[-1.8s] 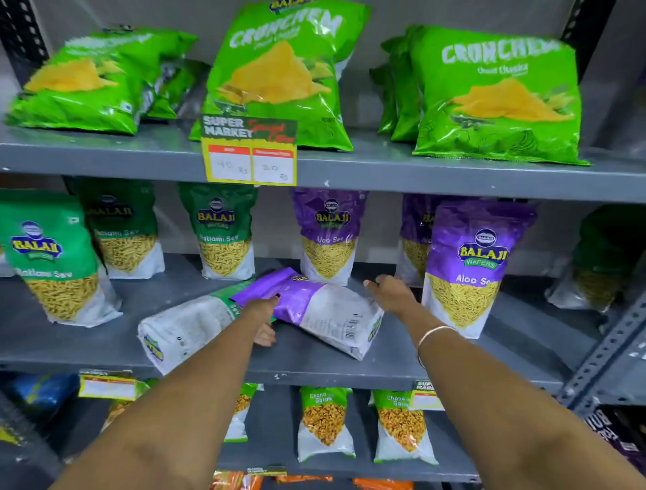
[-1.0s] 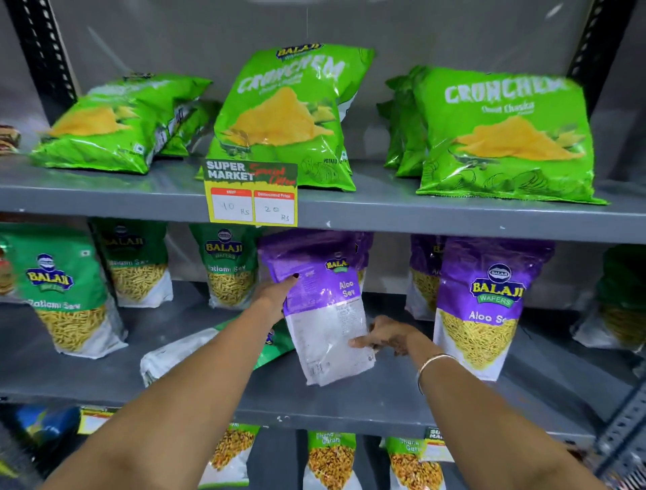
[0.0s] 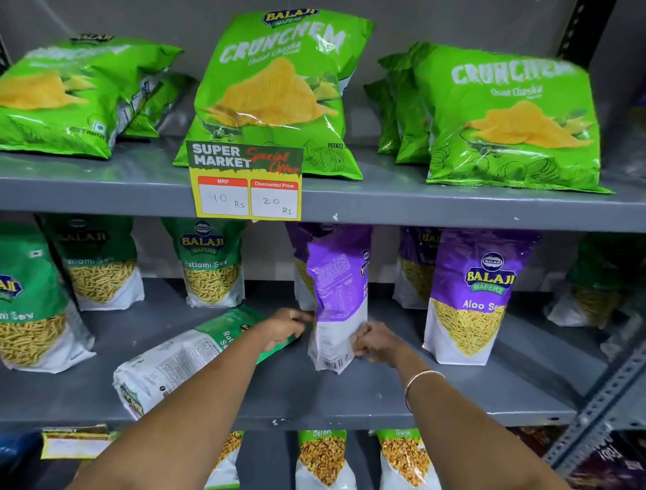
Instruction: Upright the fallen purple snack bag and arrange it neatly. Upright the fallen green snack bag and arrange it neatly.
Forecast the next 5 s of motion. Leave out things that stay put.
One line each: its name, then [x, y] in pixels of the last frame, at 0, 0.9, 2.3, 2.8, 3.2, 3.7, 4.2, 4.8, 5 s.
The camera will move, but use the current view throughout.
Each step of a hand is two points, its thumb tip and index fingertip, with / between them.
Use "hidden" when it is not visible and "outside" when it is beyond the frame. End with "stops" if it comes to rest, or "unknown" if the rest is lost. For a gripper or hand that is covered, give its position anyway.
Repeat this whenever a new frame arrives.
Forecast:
green Ratlami Sev snack bag: [192, 356] [192, 356] [175, 362] [160, 299] [169, 293] [175, 301] [182, 302] [197, 293] [195, 292]
left hand: [302, 336]/[317, 323] [325, 333]/[302, 312] [168, 350]/[165, 354] [155, 328]/[161, 316] [161, 333]/[168, 315] [153, 351]/[163, 337] [187, 348]/[181, 302] [185, 333]/[172, 319] [164, 344]/[151, 342]
right hand: [358, 350]/[361, 339] [363, 340]/[360, 322] [255, 330]/[252, 330] [227, 266]/[227, 257] [210, 302]/[219, 297] [216, 344]/[220, 325] [185, 360]/[219, 327] [208, 340]/[235, 311] [217, 355]/[231, 347]

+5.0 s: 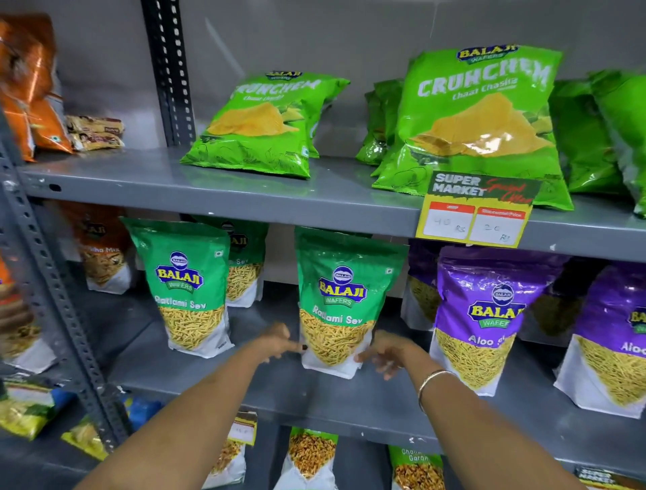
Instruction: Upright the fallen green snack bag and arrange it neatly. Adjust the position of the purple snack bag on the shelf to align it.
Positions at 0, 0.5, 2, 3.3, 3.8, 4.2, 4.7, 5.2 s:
purple Aloo Sev snack bag: [485, 318] [485, 318] [485, 318] [485, 318] [485, 318] [479, 318] [491, 346] [497, 353]
green Ratlami Sev snack bag: [341, 301] [340, 301] [340, 301] [326, 329] [317, 330] stops
green Ratlami Sev snack bag: [185, 286] [190, 287] [173, 316] stops
left hand: [303, 346]/[290, 342] [174, 344]/[172, 321] [229, 400]/[233, 401] [303, 388]/[292, 361] [362, 425]/[347, 435] [476, 377]/[434, 353] [489, 411]/[441, 381] [486, 411]/[436, 379]
right hand: [354, 364]/[360, 357] [206, 341]/[236, 320] [296, 382]/[320, 397] [328, 390]/[346, 359] [442, 400]/[458, 408] [488, 378]/[489, 352] [499, 413]/[496, 380] [504, 422]/[506, 386]

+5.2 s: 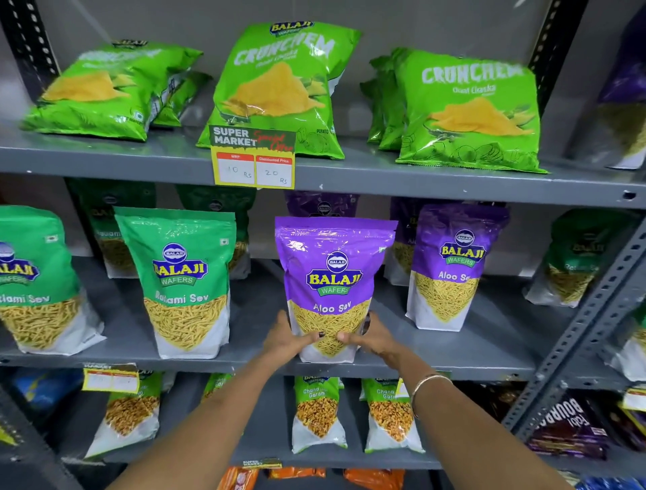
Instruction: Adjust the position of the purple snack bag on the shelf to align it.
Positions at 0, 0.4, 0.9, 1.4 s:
purple Aloo Sev snack bag: [452, 266] [452, 264] [439, 267] [455, 288]
left hand: [322, 332]/[295, 316] [400, 328]/[389, 288] [444, 304]/[416, 298] [461, 331]/[426, 316]
right hand: [334, 338]/[352, 316] [431, 307]/[462, 306] [451, 310]/[453, 301] [479, 335]/[476, 321]

